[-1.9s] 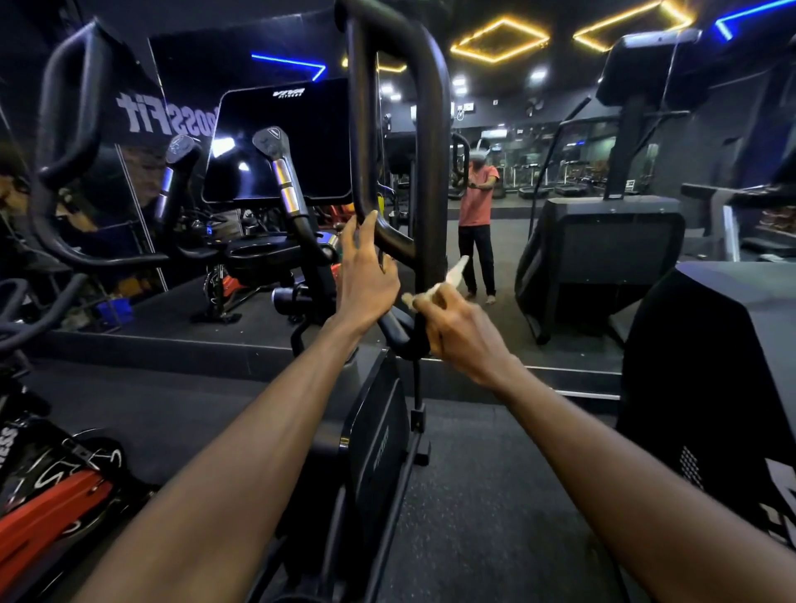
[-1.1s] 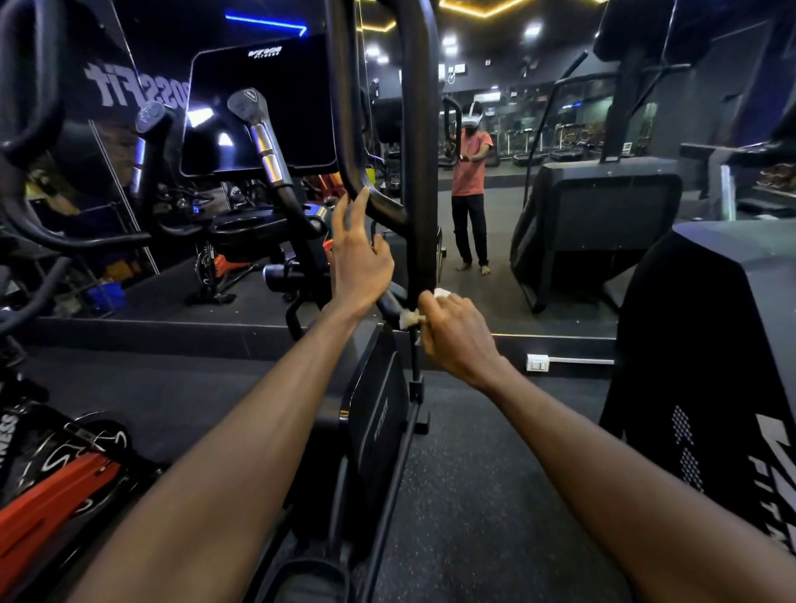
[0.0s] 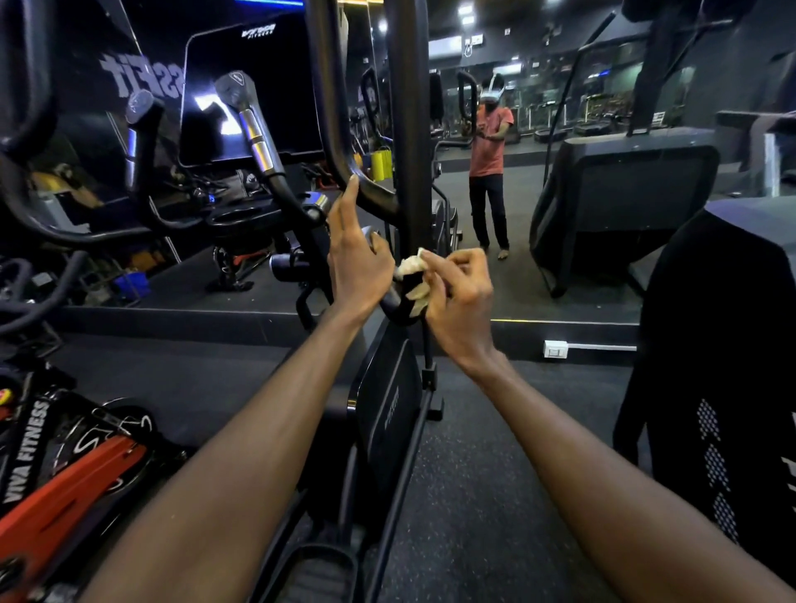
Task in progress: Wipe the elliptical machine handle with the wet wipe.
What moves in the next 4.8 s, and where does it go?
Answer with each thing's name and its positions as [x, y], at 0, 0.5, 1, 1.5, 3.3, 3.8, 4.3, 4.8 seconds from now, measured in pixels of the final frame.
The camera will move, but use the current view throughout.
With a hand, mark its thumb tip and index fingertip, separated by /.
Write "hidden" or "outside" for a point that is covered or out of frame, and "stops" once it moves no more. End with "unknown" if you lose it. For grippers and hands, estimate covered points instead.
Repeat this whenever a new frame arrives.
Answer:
white wet wipe: [414, 277] [426, 233] [427, 262] [420, 273] [373, 268] [354, 248] [350, 234] [341, 225]
left hand: [369, 233]/[348, 180] [377, 236]/[355, 182] [384, 230]/[358, 185] [379, 262]/[401, 266] [369, 301]/[371, 291] [357, 285]/[360, 271] [357, 266]/[358, 257] [360, 254]/[354, 248]
right hand: [436, 272]/[430, 253] [432, 240]/[420, 230] [428, 275]/[421, 274] [412, 274]/[405, 271] [385, 265]/[364, 266] [368, 243]/[349, 241] [363, 238]/[344, 231] [356, 228]/[340, 218]

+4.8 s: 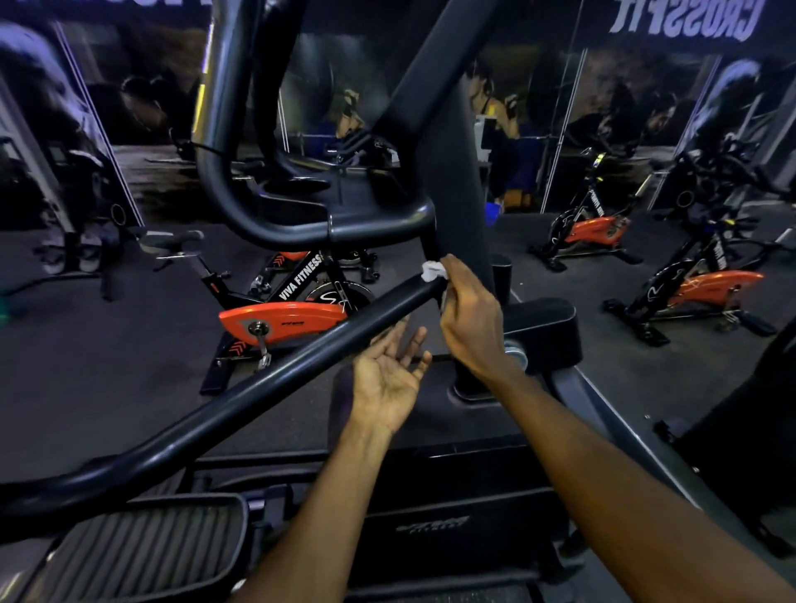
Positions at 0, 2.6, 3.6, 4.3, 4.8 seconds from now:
white wet wipe: [433, 271] hidden hidden [17, 520] outside
left hand: [400, 333]/[409, 319] [173, 404]/[215, 397] [26, 433]/[105, 465] outside/[17, 472] outside
right hand: [454, 290]/[447, 260] [171, 404]/[199, 419] [109, 480]/[110, 448] [37, 525]/[48, 490] outside

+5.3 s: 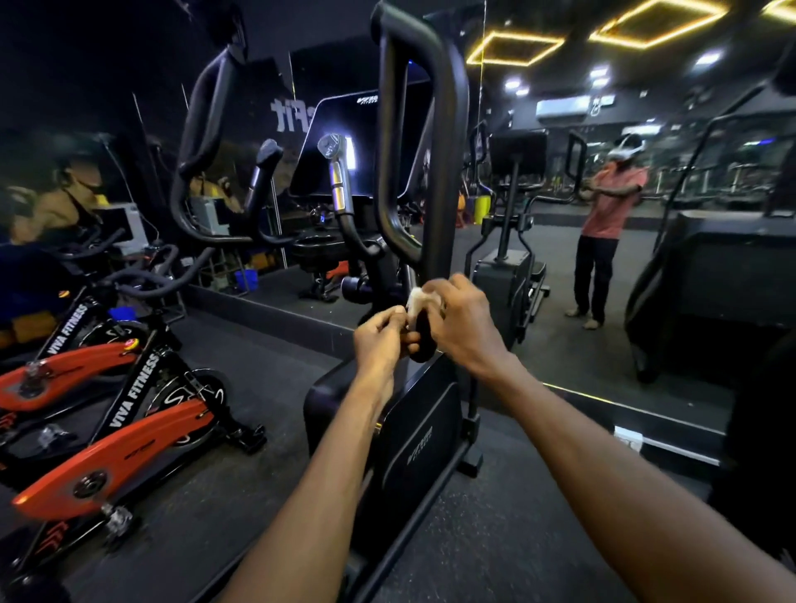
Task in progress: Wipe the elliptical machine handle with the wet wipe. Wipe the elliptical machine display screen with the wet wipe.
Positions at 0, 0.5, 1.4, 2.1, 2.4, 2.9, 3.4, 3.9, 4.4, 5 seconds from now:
white wet wipe: [420, 303] [403, 260] [348, 299] [307, 289] [304, 290] [302, 262] [367, 200] [334, 165] [339, 156] [338, 157]
left hand: [402, 313]/[408, 312] [398, 309]/[407, 301] [346, 312]/[347, 309] [311, 292]/[306, 269] [307, 279]/[307, 271] [304, 238]/[302, 252] [321, 183]/[323, 190] [324, 159]/[323, 158] [326, 161]/[325, 165] [317, 151]/[319, 158]
right hand: [434, 289]/[427, 274] [425, 256]/[411, 235] [352, 314]/[366, 301] [307, 303]/[306, 301] [319, 286]/[317, 281] [312, 244]/[313, 251] [363, 198]/[365, 192] [329, 163]/[338, 161] [333, 159]/[337, 162] [335, 157]/[339, 160]

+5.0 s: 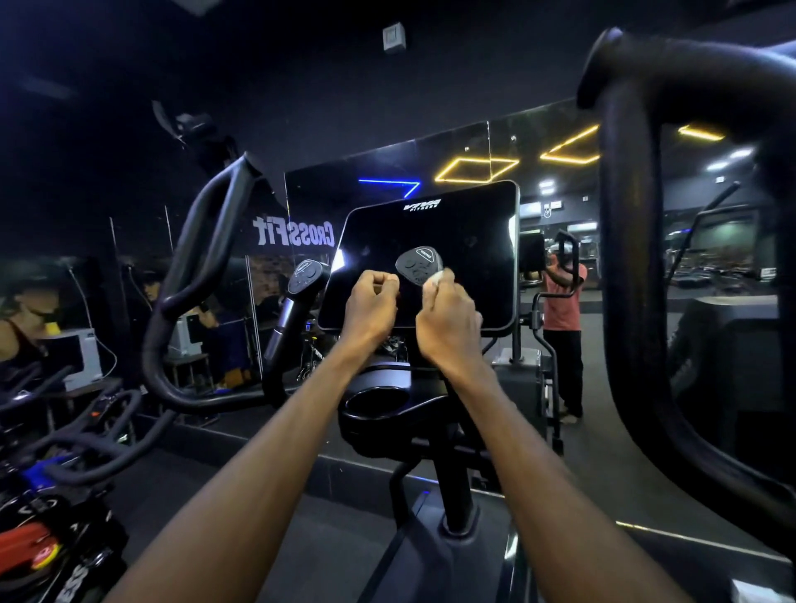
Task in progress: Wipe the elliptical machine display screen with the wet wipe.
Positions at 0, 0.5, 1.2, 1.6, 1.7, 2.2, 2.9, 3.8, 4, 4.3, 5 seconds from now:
white wet wipe: [434, 281] [429, 253] [421, 257] [435, 263] [440, 254] [437, 280] [437, 297] [426, 333] [444, 400] [446, 408] [454, 416]
left hand: [396, 275]/[399, 283] [369, 269]/[386, 281] [369, 255]/[398, 272] [380, 255]/[404, 273] [386, 254]/[408, 273] [378, 247]/[413, 271] [395, 264]/[421, 282] [381, 275]/[405, 290] [396, 279]/[428, 304] [409, 283]/[451, 301] [410, 292]/[458, 314]
right hand: [433, 282]/[431, 285] [422, 290]/[426, 256] [412, 299]/[403, 269] [429, 303]/[419, 269] [413, 290]/[414, 258] [417, 323]/[403, 288] [435, 335]/[435, 292] [454, 265]/[410, 318] [466, 314]/[430, 371] [477, 361]/[443, 374] [486, 379]/[451, 403]

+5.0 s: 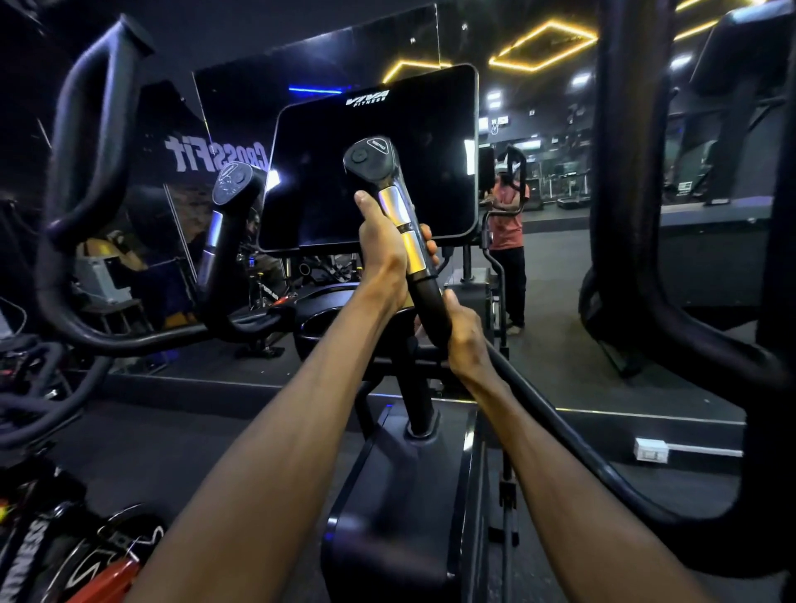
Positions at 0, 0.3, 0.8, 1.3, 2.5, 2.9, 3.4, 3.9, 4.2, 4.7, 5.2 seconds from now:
white wet wipe: [419, 328] [465, 321] [430, 296] [427, 299] [456, 329] [461, 363] [455, 363] [400, 301] [379, 207] [377, 316] [197, 544]
left hand: [363, 193]/[419, 218] [363, 192]/[418, 217] [363, 198]/[420, 219] [372, 227]/[400, 248] [413, 303]/[437, 296] [435, 342]/[460, 343] [434, 324]/[438, 320] [402, 288]/[416, 281] [382, 215]/[407, 226] [362, 301]/[391, 305] [150, 526]/[159, 520]
right hand: [451, 287]/[415, 315] [452, 307]/[427, 303] [422, 298]/[450, 262] [408, 296]/[453, 272] [380, 215]/[392, 211] [382, 216]/[392, 208] [386, 215]/[392, 210] [424, 210]/[394, 252] [447, 237]/[416, 270] [389, 305]/[379, 311] [190, 533]/[178, 553]

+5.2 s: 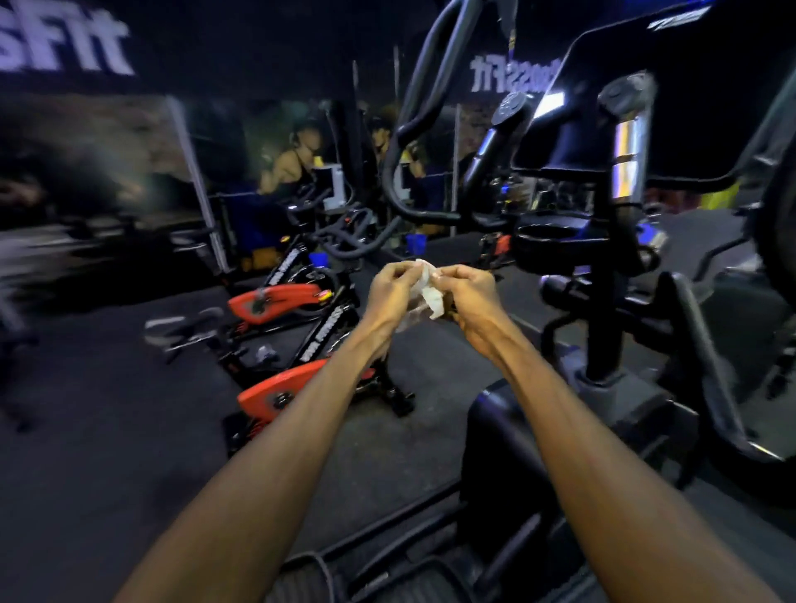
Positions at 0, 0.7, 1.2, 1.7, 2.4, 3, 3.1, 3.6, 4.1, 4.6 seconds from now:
white wet wipe: [425, 291] outside outside outside outside [179, 283] [211, 268] [327, 248] [451, 182] [481, 179]
left hand: [412, 274]/[415, 274] outside outside outside outside [183, 246]/[187, 251] [215, 239]/[218, 243] [329, 215]/[338, 224] [448, 186]/[452, 189] [481, 190]/[481, 192]
right hand: [424, 285]/[420, 286] outside outside outside outside [197, 279]/[194, 279] [224, 264]/[218, 265] [346, 232]/[334, 228] [456, 171]/[450, 173] [478, 159]/[484, 164]

